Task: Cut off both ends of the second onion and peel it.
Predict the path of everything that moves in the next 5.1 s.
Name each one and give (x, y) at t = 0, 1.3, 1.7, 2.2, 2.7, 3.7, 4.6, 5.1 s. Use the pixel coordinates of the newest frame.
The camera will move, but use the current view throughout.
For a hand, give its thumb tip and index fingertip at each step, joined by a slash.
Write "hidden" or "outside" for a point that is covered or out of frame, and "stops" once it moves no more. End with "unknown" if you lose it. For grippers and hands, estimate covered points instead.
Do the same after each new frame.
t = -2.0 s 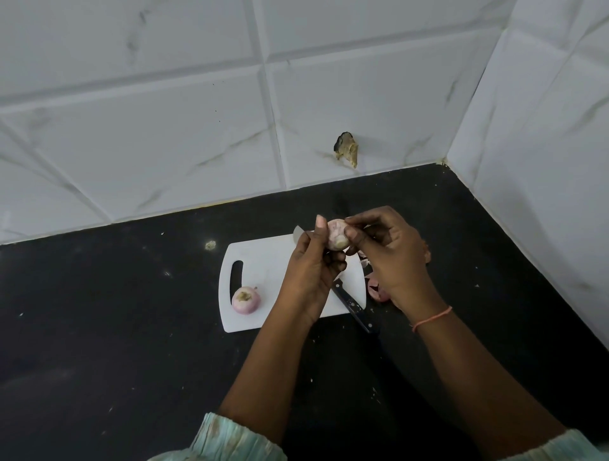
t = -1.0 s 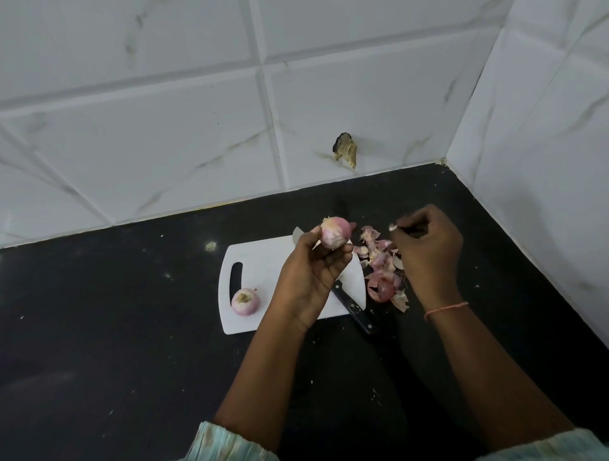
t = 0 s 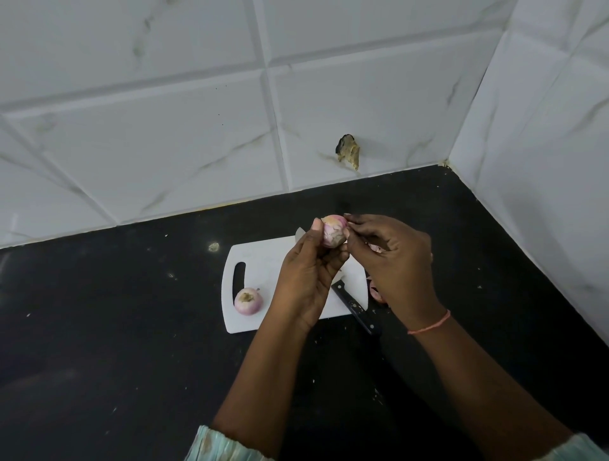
small pink onion: (334, 231) (325, 233) (326, 232) (326, 233) (322, 233) (316, 233) (321, 235) (322, 227)
left hand: (319, 222)/(341, 226) (308, 225)/(328, 226) (313, 227)/(332, 225) (310, 229)/(329, 226) (300, 226)/(326, 232) (303, 228)/(312, 226) (308, 226)/(322, 220) (312, 221)/(320, 209)
right hand: (348, 232)/(351, 219) (338, 233)/(342, 225) (339, 233)/(343, 215) (340, 231)/(343, 227) (367, 214)/(352, 225) (332, 233)/(330, 226) (374, 219)/(371, 213) (324, 239)/(333, 219)

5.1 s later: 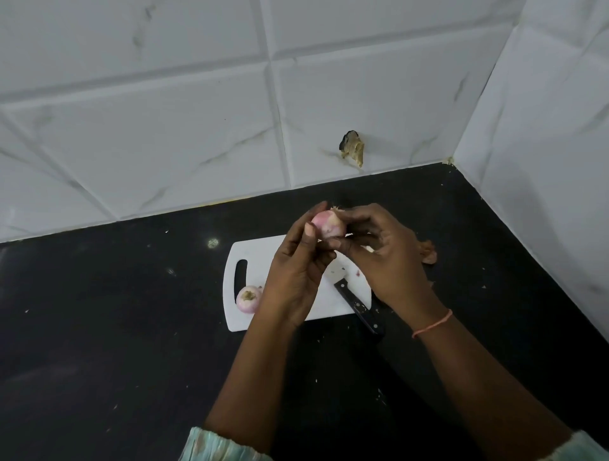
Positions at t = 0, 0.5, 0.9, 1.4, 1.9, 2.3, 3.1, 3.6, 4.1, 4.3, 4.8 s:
left hand: (318, 219)/(325, 207) (314, 228)/(320, 207) (315, 230)/(324, 209) (315, 235)/(325, 216) (306, 224)/(320, 218) (309, 228)/(316, 219) (321, 230)/(333, 232) (317, 232)/(328, 230) (315, 232)/(322, 225) (315, 228)/(323, 225) (312, 227)/(327, 230)
right hand: (330, 238)/(340, 217) (339, 229)/(341, 216) (350, 223)/(351, 216) (333, 232)/(337, 214) (338, 232)/(338, 223) (332, 233)/(333, 225) (341, 226)/(340, 223) (365, 223)/(357, 216) (339, 231)/(339, 219) (330, 236)/(334, 214) (342, 226)/(342, 223)

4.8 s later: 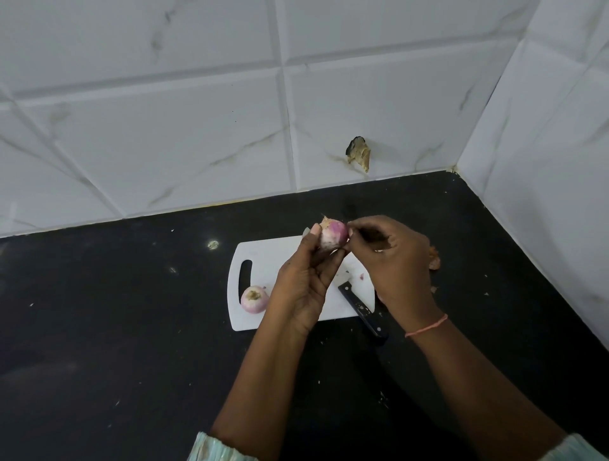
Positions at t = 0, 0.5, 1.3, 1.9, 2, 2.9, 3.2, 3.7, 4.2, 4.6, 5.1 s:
small pink onion: (333, 234) (328, 232) (324, 228) (319, 246) (320, 246) (324, 244) (328, 241) (328, 244) (328, 244) (325, 239) (329, 246)
left hand: (321, 229)/(335, 231) (318, 226)/(338, 234) (320, 228)/(326, 207) (320, 230)/(317, 229) (319, 230)/(318, 232) (311, 235)/(342, 232) (312, 219)/(346, 246) (318, 226)/(348, 250) (316, 224)/(342, 260) (310, 222)/(337, 237) (317, 224)/(341, 250)
right hand: (351, 228)/(350, 225) (354, 228)/(361, 214) (329, 246)/(342, 200) (333, 233)/(334, 232) (333, 236)/(334, 234) (388, 235)/(379, 226) (329, 244)/(330, 218) (337, 238)/(338, 234) (343, 237)/(336, 236) (336, 238)/(331, 213) (345, 236)/(338, 230)

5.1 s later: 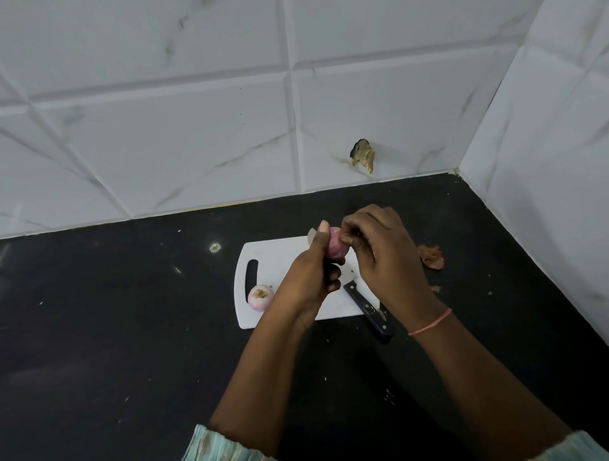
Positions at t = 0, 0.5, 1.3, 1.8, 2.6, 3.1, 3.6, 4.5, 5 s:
small pink onion: (337, 243) (322, 242) (327, 231) (326, 231) (323, 230) (321, 228) (319, 233) (322, 229) (324, 233)
left hand: (325, 222)/(348, 248) (314, 210)/(332, 255) (318, 228)/(330, 219) (314, 227)/(327, 223) (316, 227)/(327, 221) (317, 224)/(327, 217) (315, 225)/(324, 221) (326, 223)/(319, 231) (329, 234)/(319, 233)
right hand: (352, 234)/(346, 228) (337, 236)/(341, 222) (343, 235)/(344, 223) (344, 226)/(345, 219) (338, 229)/(340, 225) (336, 233)/(337, 221) (333, 237)/(335, 231) (335, 231)/(338, 216) (341, 231)/(340, 222)

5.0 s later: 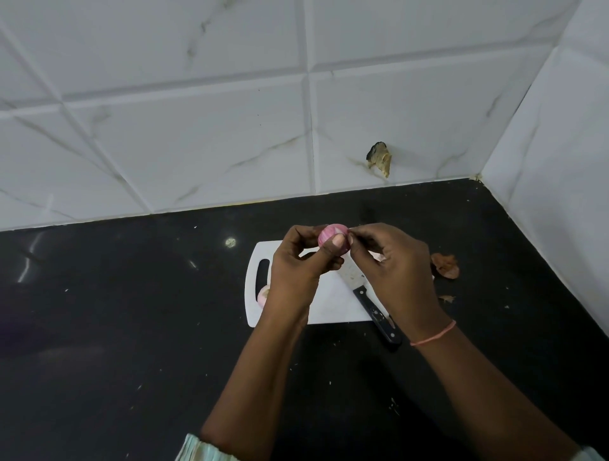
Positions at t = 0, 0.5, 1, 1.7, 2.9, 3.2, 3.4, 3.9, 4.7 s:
small pink onion: (334, 239) (322, 241) (317, 238) (311, 235) (306, 228) (306, 228) (306, 228) (309, 227) (311, 222)
left hand: (339, 240)/(329, 238) (323, 239)/(319, 237) (320, 239)/(316, 234) (306, 232)/(313, 224) (309, 232)/(308, 228) (312, 231)/(308, 228) (315, 231)/(308, 228) (306, 227)/(315, 220) (306, 220)/(314, 209)
right hand: (351, 237)/(350, 229) (338, 238)/(338, 235) (333, 242)/(335, 231) (326, 234)/(321, 233) (324, 231)/(324, 228) (325, 230)/(325, 225) (323, 228)/(322, 226) (328, 227)/(322, 224) (323, 229)/(328, 213)

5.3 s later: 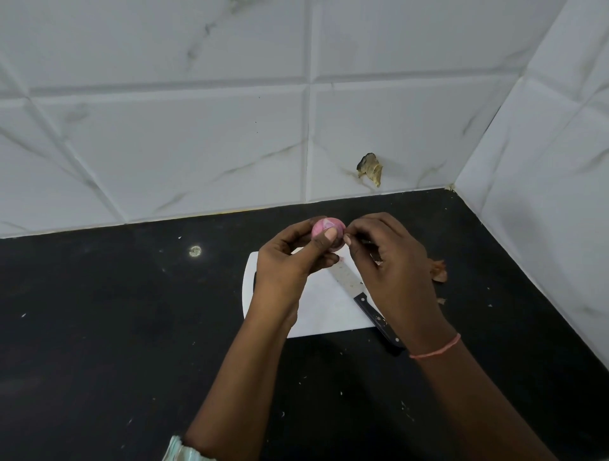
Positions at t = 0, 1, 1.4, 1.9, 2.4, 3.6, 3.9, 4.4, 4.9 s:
left hand: (332, 234)/(327, 223) (343, 243)/(329, 219) (319, 224)/(327, 216) (320, 225)/(337, 237) (324, 234)/(328, 222) (334, 241)/(326, 216) (337, 242)/(323, 218) (335, 245)/(329, 218) (325, 243)/(327, 219)
right hand: (352, 235)/(351, 229) (352, 232)/(353, 225) (359, 223)/(354, 219) (368, 221)/(355, 219) (361, 230)/(359, 221) (351, 230)/(350, 222) (344, 235)/(344, 223) (359, 228)/(355, 227) (399, 238)/(395, 228)

